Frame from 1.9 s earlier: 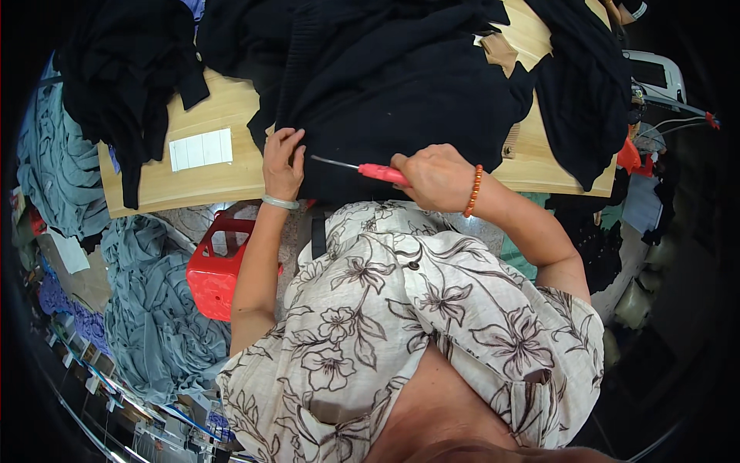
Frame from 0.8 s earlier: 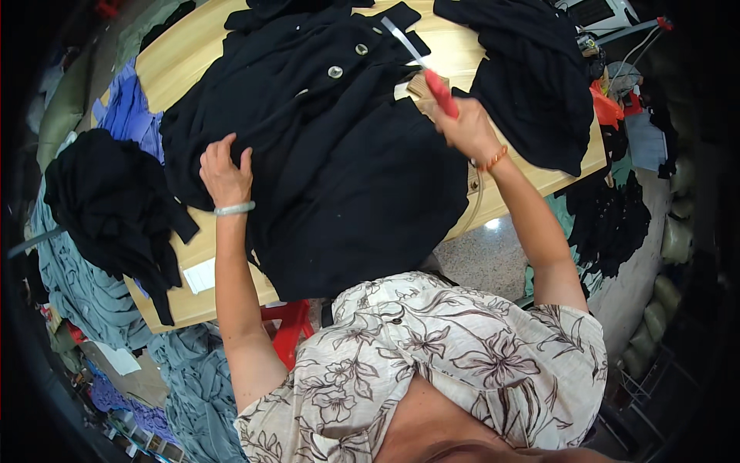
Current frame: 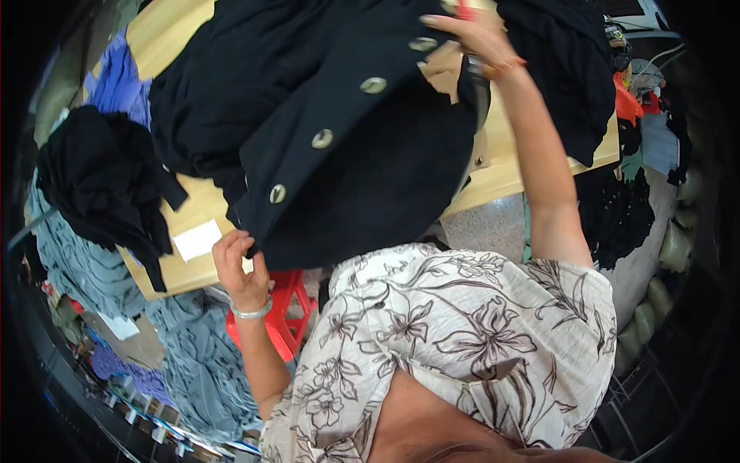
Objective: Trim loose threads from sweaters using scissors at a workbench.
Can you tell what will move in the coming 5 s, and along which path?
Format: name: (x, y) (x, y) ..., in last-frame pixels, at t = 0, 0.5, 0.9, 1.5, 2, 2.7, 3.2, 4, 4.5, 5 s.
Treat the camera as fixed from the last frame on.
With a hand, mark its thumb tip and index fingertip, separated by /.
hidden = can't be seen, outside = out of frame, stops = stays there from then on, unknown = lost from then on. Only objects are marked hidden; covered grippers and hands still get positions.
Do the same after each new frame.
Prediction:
red-handled thread trimming tool: (465, 12) (491, 131) (404, 217) (422, 208) (433, 209) (452, 206) (469, 195) (473, 196) (487, 185) (472, 199)
black buttoned sweater: (358, 145) (347, 161) (354, 155) (352, 153) (356, 140) (356, 140) (356, 140) (351, 130) (339, 127) (297, 148)
left hand: (254, 252)/(248, 240) (309, 228)/(303, 217) (304, 220)/(302, 216) (346, 192)/(340, 172) (364, 184)/(358, 171) (382, 138)/(397, 123) (370, 152)/(364, 125) (403, 146)/(407, 137) (424, 131)/(428, 127) (416, 147)/(417, 140)
right hand: (426, 21)/(454, 30) (494, 149)/(502, 139) (428, 230)/(423, 212) (442, 222)/(436, 206) (455, 227)/(446, 206) (467, 224)/(464, 206) (483, 212)/(481, 198) (486, 214)/(489, 205) (501, 206)/(501, 196) (478, 218)/(480, 205)

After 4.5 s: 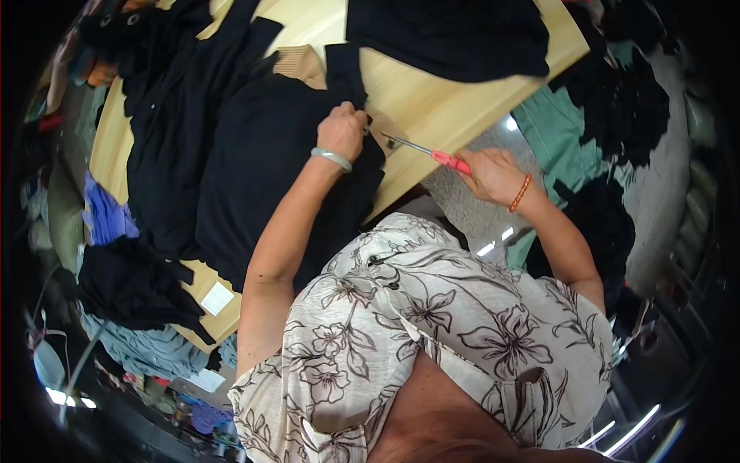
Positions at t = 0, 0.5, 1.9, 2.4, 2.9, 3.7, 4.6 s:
red-handled thread trimming tool: (442, 157) (428, 181) (168, 148) (258, 38) (289, 32) (329, 129) (302, 178)
black buttoned sweater: (277, 168) (260, 197) (203, 319) hidden hidden hidden hidden
black buttoned sweater: hidden (178, 160) (198, 220) (231, 219) (260, 258) (264, 213) (264, 213)
left hand: (360, 128)/(362, 122) (358, 148)/(356, 141) (245, 327)/(235, 327) (247, 332)/(234, 326) (267, 356)/(266, 347) (313, 150)/(281, 131) (319, 142)/(286, 123)
right hand: (465, 175)/(464, 162) (441, 200)/(441, 184) (189, 180)/(213, 170) (261, 84)/(285, 76) (284, 101)/(306, 74) (349, 137)/(346, 119) (327, 188)/(319, 165)

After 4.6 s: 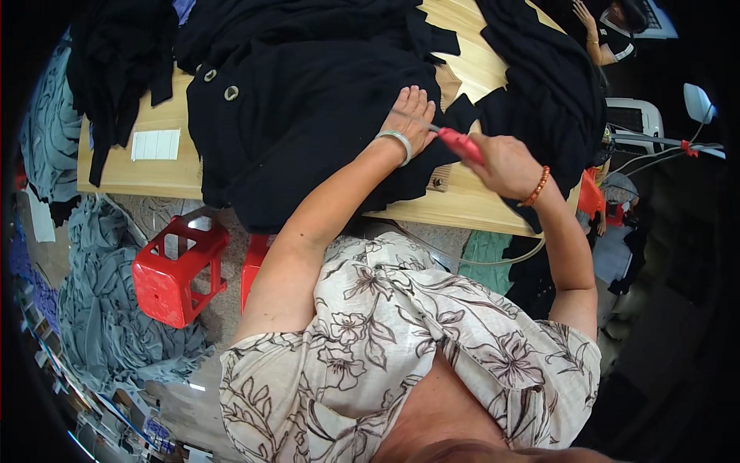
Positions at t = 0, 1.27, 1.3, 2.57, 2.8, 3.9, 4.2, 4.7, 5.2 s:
red-handled thread trimming tool: (453, 140) (299, 182) (301, 179) (354, 65) (299, 9) outside (475, 127) (413, 196) (376, 212)
black buttoned sweater: (312, 127) (312, 127) (312, 127) (306, 122) (296, 114) (322, 98) (336, 132) (330, 135) (338, 133)
left hand: (433, 133)/(430, 100) (243, 195)/(227, 186) (242, 194)/(225, 186) (221, 113)/(214, 102) (285, 208)/(295, 189) (212, 178)/(212, 152) (287, 207)/(283, 182) (279, 200)/(275, 191) (276, 194)/(276, 185)
right hand: (467, 163)/(475, 147) (328, 188)/(331, 173) (329, 187)/(331, 172) (347, 88)/(370, 92) (288, 48)/(319, 53) outside (469, 144)/(487, 153) (426, 213)/(416, 193) (398, 228)/(390, 209)

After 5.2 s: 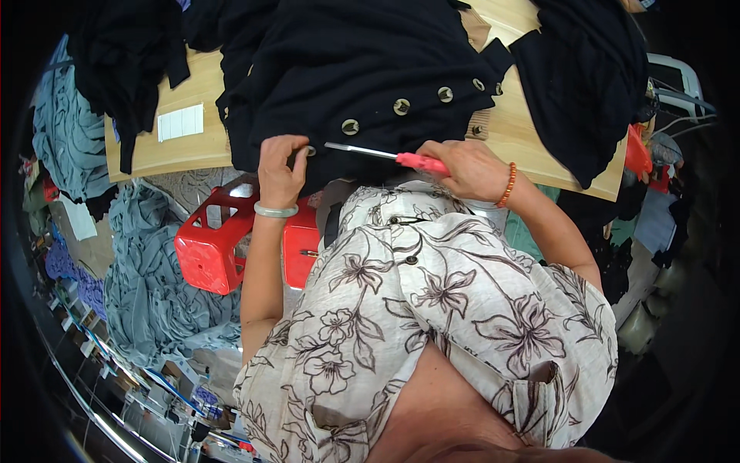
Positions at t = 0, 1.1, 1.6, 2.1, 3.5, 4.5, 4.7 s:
red-handled thread trimming tool: (410, 160) (442, 163) (474, 157) (493, 156) (516, 64) outside outside
black buttoned sweater: (364, 81) (380, 72) (381, 63) (380, 51) (340, 72) stops
left hand: (304, 149)/(303, 140) (370, 118)/(375, 112) (414, 100)/(417, 95) (443, 92)/(445, 82) (247, 38)/(234, 35) (272, 26)/outside (310, 5)/outside
right hand: (435, 175)/(425, 155) (459, 184)/(460, 171) (482, 182)/(486, 169) (495, 177)/(500, 168) (508, 77)/(524, 91) outside outside

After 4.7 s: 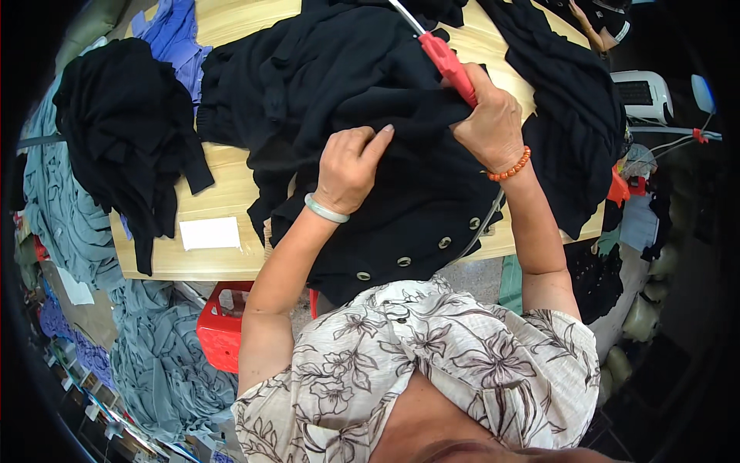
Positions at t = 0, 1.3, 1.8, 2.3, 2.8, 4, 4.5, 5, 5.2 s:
red-handled thread trimming tool: (436, 50) (503, 104) (537, 160) (500, 175) (461, 218) (386, 250) (447, 158) (371, 13) (372, 34)
black buttoned sweater: (364, 98) (402, 193) (387, 192) (387, 192) (387, 192) (387, 192) (387, 192) (375, 174) (370, 183)
left hand: (372, 145)/(389, 125) (320, 248)/(309, 237) (397, 223)/(397, 201) (466, 189)/(458, 161) (463, 182)/(463, 160) (305, 254)/(288, 241) (319, 162)/(287, 148) (407, 295)/(408, 285) (373, 309)/(373, 298)
right hand: (463, 103)/(457, 81) (497, 132)/(514, 122) (536, 176)/(547, 171) (508, 197)/(516, 187) (478, 235)/(481, 215) (412, 256)/(416, 240) (454, 184)/(472, 176) (360, 63)/(397, 58) (365, 67)/(391, 56)

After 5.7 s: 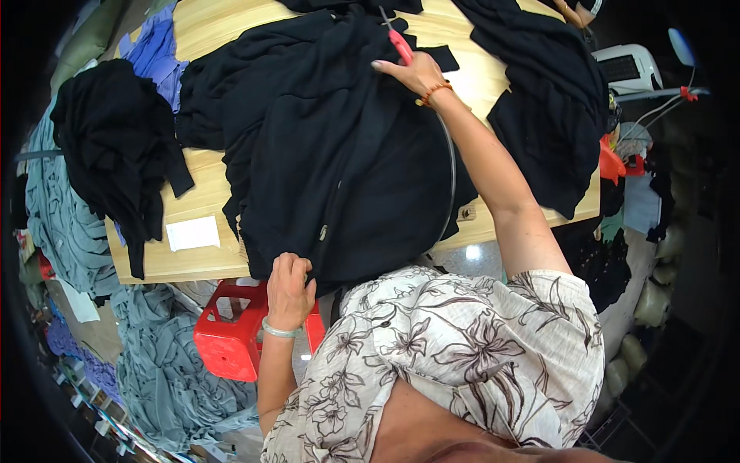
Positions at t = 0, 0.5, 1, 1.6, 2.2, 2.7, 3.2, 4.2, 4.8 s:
red-handled thread trimming tool: (398, 42) (505, 50) (481, 182) (421, 239) (454, 219) (476, 209) (488, 202) (512, 185) (425, 62)
black buttoned sweater: (347, 162) (358, 170) (348, 180) (350, 179) (357, 161) (357, 161) (375, 155) (362, 158) (361, 165)
black buttoned sweater: hidden hidden hidden hidden hidden hidden hidden (298, 58) (299, 36)
left hand: (307, 282)/(306, 267) (316, 275)/(309, 267) (323, 266)/(319, 257) (325, 249)/(314, 241) (382, 203)/(376, 189) (410, 172)/(407, 155) (431, 150)/(428, 139) (440, 139)/(439, 134) (273, 66)/(269, 63)
right hand: (374, 68)/(407, 76) (479, 75)/(498, 84) (489, 196)/(494, 182) (445, 245)/(433, 231) (469, 233)/(466, 218) (484, 229)/(483, 214) (494, 221)/(496, 212) (507, 201)/(508, 196) (417, 114)/(423, 82)

